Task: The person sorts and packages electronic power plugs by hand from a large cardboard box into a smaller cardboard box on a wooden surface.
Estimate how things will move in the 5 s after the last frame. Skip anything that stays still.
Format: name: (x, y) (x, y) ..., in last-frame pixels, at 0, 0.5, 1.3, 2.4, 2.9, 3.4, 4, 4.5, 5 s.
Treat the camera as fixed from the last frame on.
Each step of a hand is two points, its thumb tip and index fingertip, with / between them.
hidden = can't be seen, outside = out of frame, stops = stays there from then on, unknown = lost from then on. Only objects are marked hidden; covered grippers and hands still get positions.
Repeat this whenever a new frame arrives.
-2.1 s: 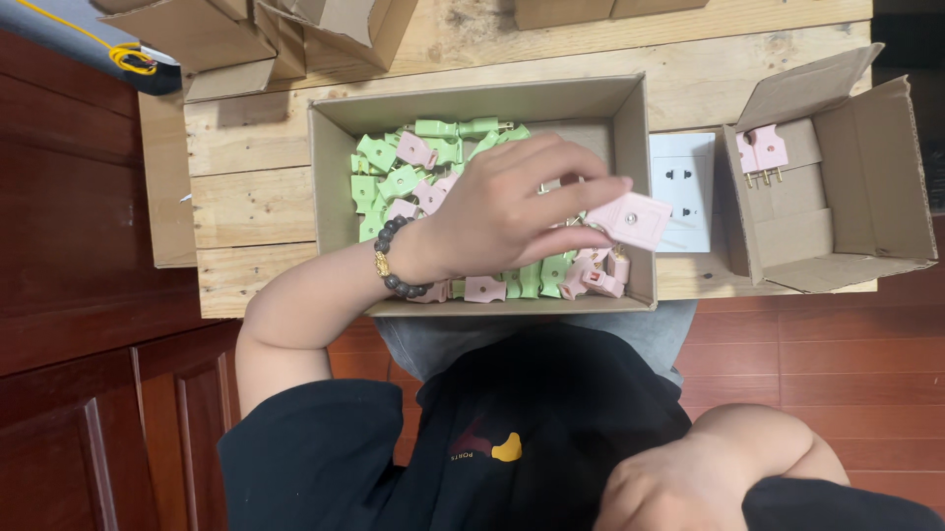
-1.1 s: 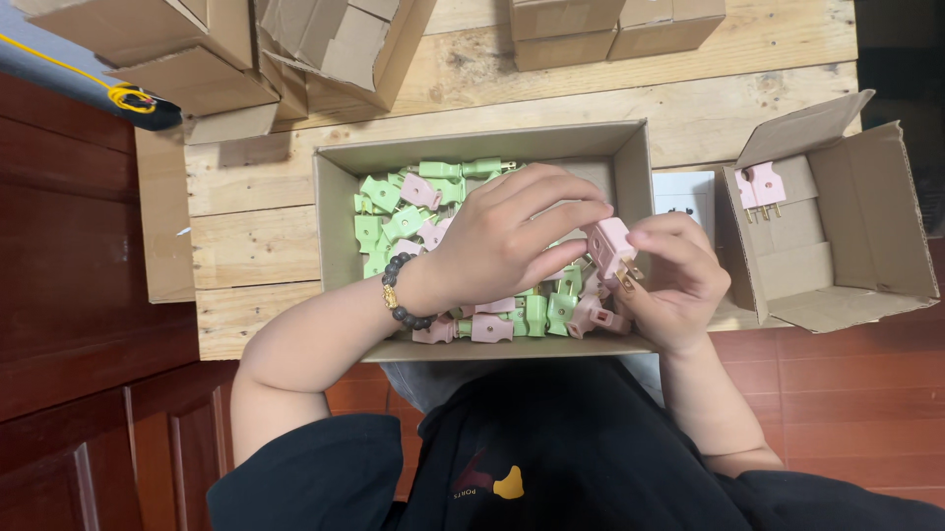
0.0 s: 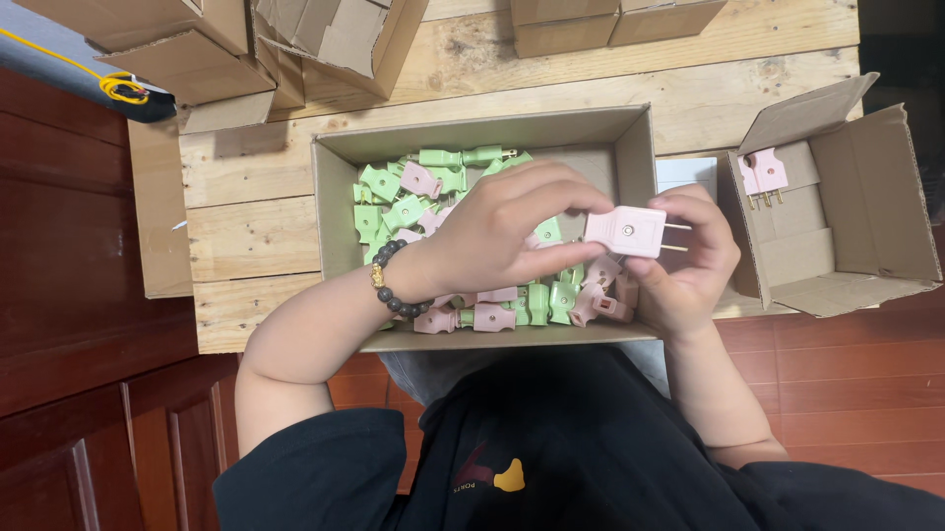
pink power plug: (628, 230) (605, 239) (604, 248) (616, 248) (618, 239) (609, 247) (615, 237) (619, 239) (618, 245)
left hand: (600, 244)/(611, 211) (612, 265)/(622, 210) (614, 278)/(613, 219) (602, 253)/(616, 216) (603, 253)/(613, 222) (607, 261)/(620, 235) (595, 251)/(599, 216) (599, 243)/(601, 234) (608, 254)/(599, 235)
right hand: (629, 259)/(656, 208) (605, 256)/(626, 201) (620, 266)/(629, 217) (612, 267)/(641, 238) (623, 255)/(644, 209) (626, 243)/(614, 202) (636, 262)/(647, 225) (630, 246)/(629, 214) (642, 244)/(633, 213)

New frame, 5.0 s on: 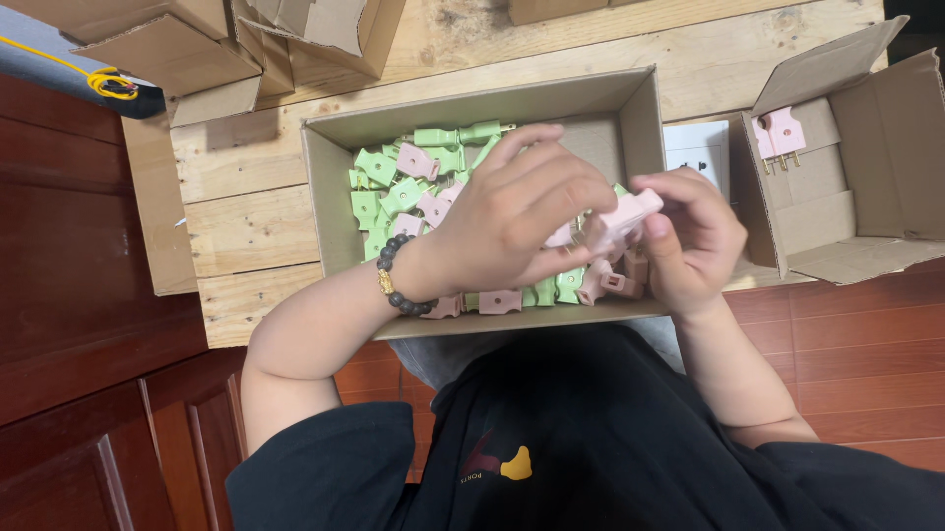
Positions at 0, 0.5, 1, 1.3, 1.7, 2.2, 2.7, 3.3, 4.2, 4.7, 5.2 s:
pink power plug: (623, 220) (599, 219) (612, 209) (670, 218) (739, 182) hidden hidden (764, 149) hidden hidden hidden
small open cardboard box: (842, 164) (842, 164) (842, 164) (842, 164) (842, 164) (861, 155) (843, 173) (862, 174) stops
left hand: (613, 230)/(602, 210) (575, 215)/(602, 201) (604, 244)/(630, 133) (640, 235)/(663, 197) (722, 188)/(731, 166) (715, 139)/(746, 124) (701, 138)/(718, 129) (725, 157)/(716, 146) (724, 197)/(737, 190) (728, 194)/(725, 187) (729, 188)/(736, 179)
right hand: (650, 217)/(639, 185) (601, 253)/(612, 238) (617, 244)/(623, 236) (630, 249)/(637, 242) (711, 275)/(702, 266) (689, 250)/(678, 236) (692, 245)/(681, 232) (694, 249)/(677, 235) (680, 262)/(675, 265) (691, 247)/(684, 253) (697, 260)/(680, 250)

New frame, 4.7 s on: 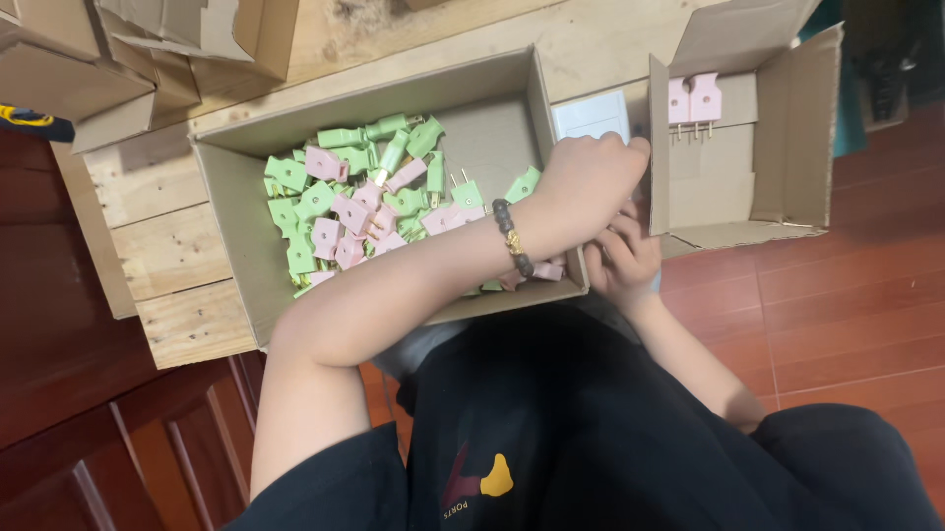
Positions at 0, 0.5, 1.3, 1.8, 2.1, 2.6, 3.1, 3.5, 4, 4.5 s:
pink power plug: hidden hidden (545, 243) (740, 98) (740, 98) (741, 93) (674, 116) stops
left hand: (624, 175)/(618, 168) (614, 171)/(620, 161) (553, 266)/(561, 200) (495, 264)/(510, 219) (490, 272)/(509, 244) (482, 272)/(500, 254) (459, 228)/(461, 200) (457, 233)/(448, 210) (428, 247)/(424, 214) (430, 238)/(441, 216)
right hand: (597, 230)/(589, 236) (606, 241)/(587, 233) (551, 268)/(568, 241) (721, 103)/(754, 116) (739, 107)/(772, 126) (759, 135)/(747, 125) (657, 182)/(663, 163) (493, 219)/(489, 203) (482, 245)/(501, 180) (476, 262)/(486, 228)

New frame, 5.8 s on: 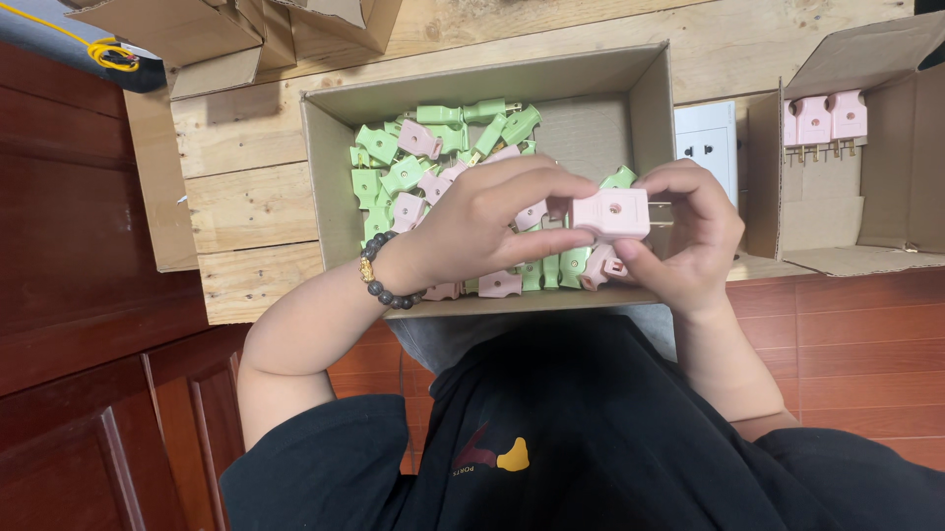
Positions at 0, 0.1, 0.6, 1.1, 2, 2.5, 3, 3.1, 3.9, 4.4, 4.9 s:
pink power plug: (613, 212) (611, 211) (601, 221) (604, 218) (608, 218) (601, 222) (607, 215) (609, 214) (596, 237) stops
left hand: (589, 232)/(602, 194) (588, 223)/(604, 189) (596, 239)/(606, 218) (597, 235)/(602, 204) (598, 230)/(612, 187) (604, 245)/(605, 185) (598, 242)/(602, 166) (592, 234)/(605, 171) (593, 258)/(605, 201) (598, 256)/(611, 202) (586, 238)/(611, 201)
right hand: (614, 239)/(644, 192) (606, 230)/(647, 186) (581, 223)/(606, 178) (600, 238)/(623, 180) (588, 223)/(612, 171) (623, 246)/(631, 201) (614, 232)/(639, 200) (614, 234)/(646, 204) (602, 225)/(619, 192) (602, 221)/(624, 192) (601, 222)/(634, 215)

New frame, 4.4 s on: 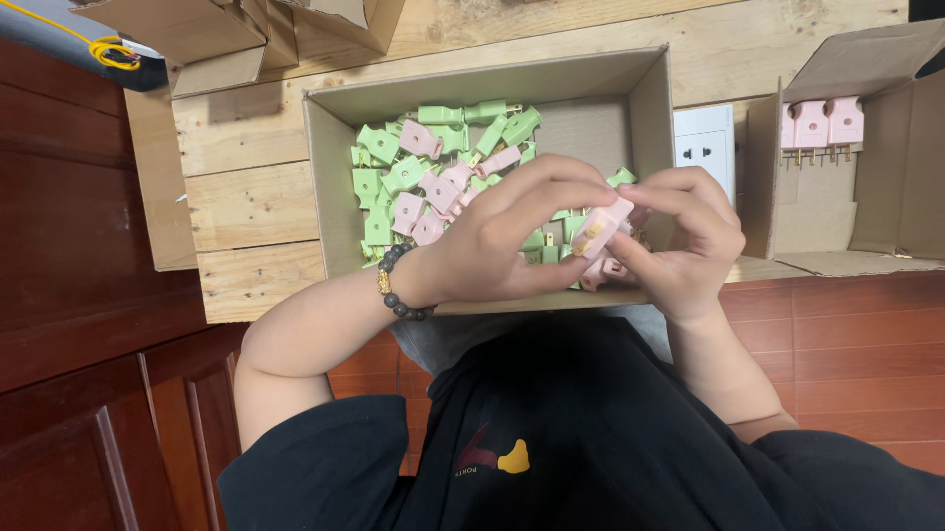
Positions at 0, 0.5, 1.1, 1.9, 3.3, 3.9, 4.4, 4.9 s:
pink power plug: (602, 229) (604, 235) (615, 254) (598, 247) (795, 91) hidden hidden hidden
left hand: (600, 253)/(612, 200) (587, 236)/(613, 199) (600, 251)/(619, 247) (597, 260)/(614, 230) (822, 114)/(814, 62) (730, 126)/(742, 139) (705, 128)/(720, 131) (714, 152)/(718, 167)
right hand: (603, 220)/(624, 192) (601, 221)/(634, 215) (588, 224)/(619, 212) (596, 258)/(643, 228) (694, 271)/(672, 237) (699, 235)/(682, 221) stops

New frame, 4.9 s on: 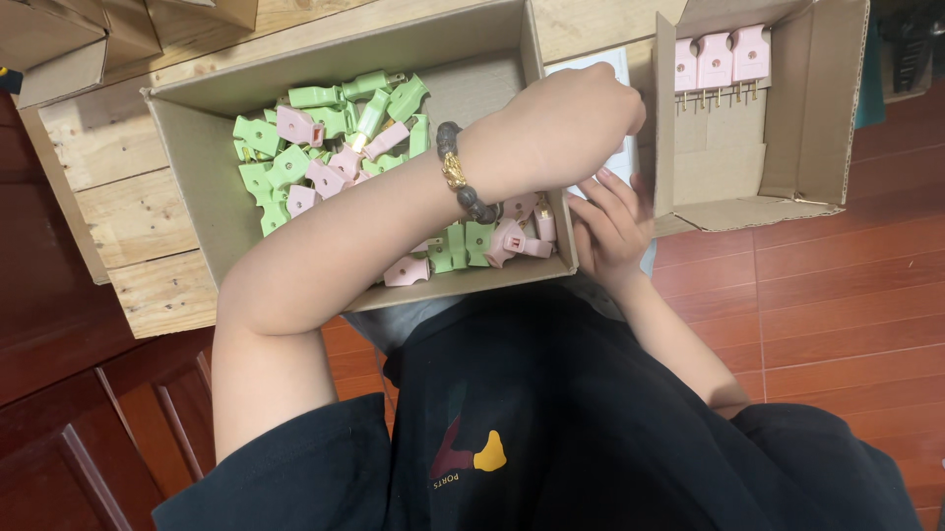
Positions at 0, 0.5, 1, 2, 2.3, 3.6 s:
pink power plug: hidden hidden hidden (581, 196) (630, 241) (699, 174)
left hand: (583, 125)/(585, 142) (611, 139)/(632, 136) (618, 159)/(618, 163) (595, 230)/(573, 216) (591, 280)/(597, 232) (509, 202)/(516, 201)
right hand: (594, 209)/(569, 199) (598, 211)/(581, 212) (587, 214)/(585, 218) (608, 270)/(612, 255) (633, 249)/(658, 215) (709, 193)/(704, 151)

